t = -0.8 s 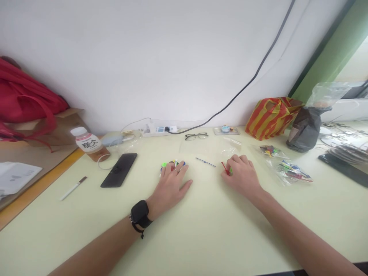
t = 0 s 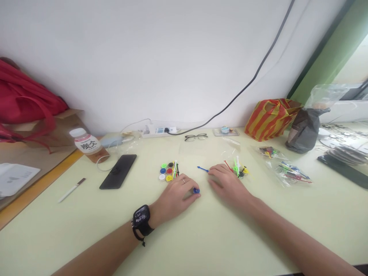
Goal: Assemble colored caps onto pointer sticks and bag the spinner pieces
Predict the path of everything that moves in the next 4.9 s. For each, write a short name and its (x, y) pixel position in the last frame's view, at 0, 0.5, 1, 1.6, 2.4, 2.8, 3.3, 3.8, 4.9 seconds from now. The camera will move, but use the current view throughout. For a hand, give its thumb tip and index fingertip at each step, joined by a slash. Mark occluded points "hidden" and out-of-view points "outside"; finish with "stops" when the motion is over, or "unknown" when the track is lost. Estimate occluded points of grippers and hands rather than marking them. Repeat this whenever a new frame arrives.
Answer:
red arrow spinner: (229, 169) (229, 169) (229, 169) (229, 169) (229, 169) (229, 169) (229, 169) (229, 169) (206, 192)
blue round cap: (196, 191) (194, 188) (196, 185) (196, 186) (198, 189) (197, 183) (197, 183) (198, 183) (189, 178)
blue arrow pointer stick: (205, 169) (207, 171) (195, 188) (194, 188) (199, 191) (200, 185) (200, 185) (199, 184) (190, 175)
yellow arrow spinner: (245, 170) (245, 170) (245, 170) (245, 170) (245, 170) (245, 170) (245, 170) (245, 170) (218, 181)
white arrow spinner: (235, 167) (235, 167) (235, 167) (235, 167) (235, 167) (235, 167) (235, 167) (235, 167) (203, 187)
black arrow spinner: (241, 174) (241, 174) (241, 174) (241, 174) (241, 174) (241, 174) (241, 174) (241, 174) (217, 188)
green arrow spinner: (236, 169) (236, 169) (236, 169) (236, 169) (236, 169) (236, 169) (236, 169) (236, 169) (210, 188)
left hand: (198, 194)/(199, 193) (202, 194)/(199, 190) (203, 192)/(202, 185) (198, 190)/(201, 185) (199, 191)/(200, 189) (198, 187)/(197, 182) (198, 186)/(196, 181) (198, 186)/(198, 184) (191, 180)/(194, 167)
right hand: (212, 181)/(208, 180) (214, 173)/(211, 171) (203, 184)/(201, 182) (205, 188)/(199, 187) (207, 183)/(202, 180) (208, 184)/(206, 162) (205, 184)/(209, 187) (210, 179)/(210, 180) (211, 197)/(204, 190)

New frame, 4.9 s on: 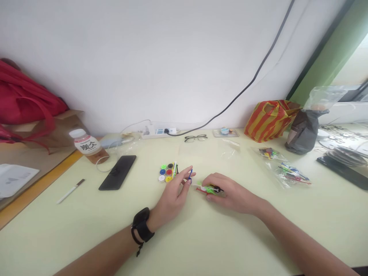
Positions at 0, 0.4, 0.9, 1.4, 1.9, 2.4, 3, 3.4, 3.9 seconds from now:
blue round cap: (189, 179) (191, 186) (194, 194) stops
blue arrow pointer stick: (190, 176) (191, 184) (194, 194) (195, 191) (194, 192) (193, 192) stops
yellow arrow spinner: (218, 183) (209, 186) stops
small clear plastic bag: (229, 150) (229, 150) (229, 150) (229, 150) (230, 150) (230, 151) (221, 149) (204, 158) (198, 162)
left hand: (191, 181)/(194, 169) (201, 199)/(204, 178) (198, 200)/(206, 192) (199, 197)/(208, 186) (197, 194)/(207, 188) (197, 193)/(206, 188) (211, 141)/(207, 128) (199, 155)/(198, 151) (192, 148)/(192, 146)
right hand: (211, 198)/(203, 192) (209, 207)/(203, 187) (208, 205)/(203, 190) (213, 181)/(211, 171) (232, 167)/(227, 162) (239, 163)/(232, 163) (227, 128)/(222, 128) (204, 131)/(202, 131) (201, 137)/(200, 137)

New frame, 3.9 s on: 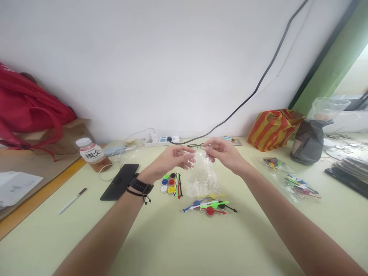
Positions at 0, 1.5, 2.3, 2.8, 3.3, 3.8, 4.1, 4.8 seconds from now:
small clear plastic bag: (202, 173) (198, 153) (211, 164) (213, 169) (209, 180) (204, 195) (195, 172) (188, 160)
left hand: (197, 158)/(196, 156) (185, 147)/(184, 144) (182, 141)/(209, 159) (177, 141)/(209, 159) (187, 153)/(211, 166) (204, 219)/(225, 189) (192, 191)/(202, 177) (183, 177)/(186, 161)
right hand: (205, 148)/(204, 147) (213, 147)/(212, 145) (239, 146)/(190, 157) (234, 144)/(186, 165) unknown

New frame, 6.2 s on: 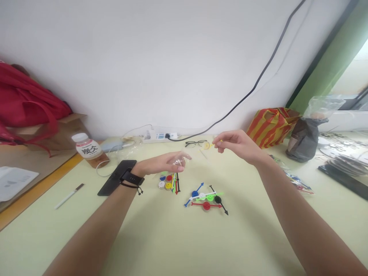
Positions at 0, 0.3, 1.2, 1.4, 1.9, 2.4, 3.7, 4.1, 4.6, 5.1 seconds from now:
blue round cap: (195, 194) (195, 194) (195, 194) (195, 194) (194, 195) (201, 185) stops
blue arrow pointer stick: (195, 194) (195, 194) (195, 194) (195, 194) (193, 196) (201, 186) (202, 182) stops
yellow arrow spinner: (206, 145) (204, 156) (184, 165) (179, 161) (178, 163) stops
white arrow spinner: (202, 196) (202, 196) (202, 196) (202, 196) (205, 188) (207, 180) (224, 171) (226, 148) (206, 172) (214, 153)
left hand: (185, 170)/(193, 161) (189, 173)/(198, 162) (183, 161)/(199, 157) (177, 153)/(193, 151) (177, 155)/(193, 152) (178, 155)/(193, 153) (180, 158)/(194, 155) stops
right hand: (217, 144)/(214, 146) (211, 151)/(207, 152) (212, 144)/(211, 148) (207, 164)/(204, 166) (196, 200)/(194, 200) (202, 178)/(201, 178) (233, 182)/(237, 180) (232, 150)/(227, 150) (215, 162)/(213, 164) (212, 154)/(207, 149)

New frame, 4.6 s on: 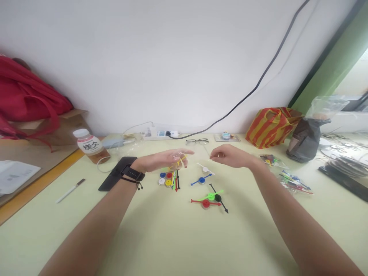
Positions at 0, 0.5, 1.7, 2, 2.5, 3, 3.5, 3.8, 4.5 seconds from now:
blue round cap: (201, 180) (201, 180) (201, 180) (201, 180) (201, 180) (201, 180) (201, 178) (205, 157) (215, 141)
blue arrow pointer stick: (201, 179) (201, 179) (201, 179) (201, 179) (201, 179) (201, 179) (199, 178) (206, 157) (216, 141)
yellow arrow spinner: (179, 163) (178, 163) (194, 164) (194, 165) (189, 165) (181, 165) (177, 153) (172, 155) hidden
white arrow spinner: (205, 170) (214, 152) (195, 157) (193, 160) (188, 163) (183, 162) (181, 142) (178, 144) (186, 149)
small clear plastic bag: (191, 153) (191, 153) (201, 159) (201, 159) (198, 157) (193, 154) (184, 147) (185, 144) (196, 150)
left hand: (181, 159)/(194, 154) (181, 158)/(194, 153) (194, 166)/(205, 158) (195, 168)/(206, 158) (191, 161)/(202, 157) (186, 147)/(193, 159) (181, 145)/(183, 149) (183, 146)/(183, 149) (194, 154)/(193, 153)
right hand: (215, 160)/(213, 162) (212, 152)/(207, 148) (202, 146)/(204, 150) (198, 153)/(201, 154) (207, 145)/(203, 155) (219, 147)/(212, 148) (201, 181)/(199, 186) (205, 154)/(205, 158) (220, 136)/(220, 136)

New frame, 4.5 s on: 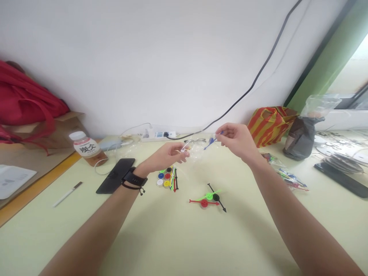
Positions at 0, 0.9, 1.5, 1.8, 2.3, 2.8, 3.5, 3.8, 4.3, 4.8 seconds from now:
blue round cap: (211, 141) (202, 157) (192, 164) (192, 164) (198, 167) (201, 168) (205, 167) (206, 168) (204, 181) (201, 160)
blue arrow pointer stick: (212, 141) (203, 158) (194, 165) (193, 165) (200, 167) (202, 168) (207, 167) (207, 168) (206, 181) (203, 159)
yellow arrow spinner: hidden (182, 155) hidden hidden hidden (188, 165) (193, 166) (194, 168) (198, 178) (194, 171)
white arrow spinner: (183, 150) (187, 152) (182, 150) (181, 149) (186, 154) (188, 156) (193, 167) (196, 171) (200, 180) hidden
black arrow spinner: (216, 197) (216, 197) (216, 197) (216, 197) (224, 174) (220, 136) (202, 150) (206, 154) (205, 157) (199, 153)
small clear plastic bag: (193, 150) (195, 156) (196, 153) (192, 152) (196, 155) (197, 157) (201, 161) (201, 162) (202, 171) (198, 156)
left hand: (191, 155)/(191, 153) (194, 156)/(195, 155) (190, 152)/(191, 150) (189, 152)/(189, 150) (195, 160)/(194, 156) (196, 158)/(195, 154) (199, 155)/(201, 153) (198, 154)/(201, 153) (201, 155)/(200, 158) (198, 149)/(198, 147)
right hand: (216, 136)/(217, 136) (210, 152)/(209, 153) (216, 143)/(220, 151) (210, 184)/(211, 184) (226, 165)/(224, 167) (230, 128)/(228, 128) (207, 141)/(206, 145) (210, 145)/(210, 147) (210, 145)/(209, 147) (207, 144)/(205, 144)

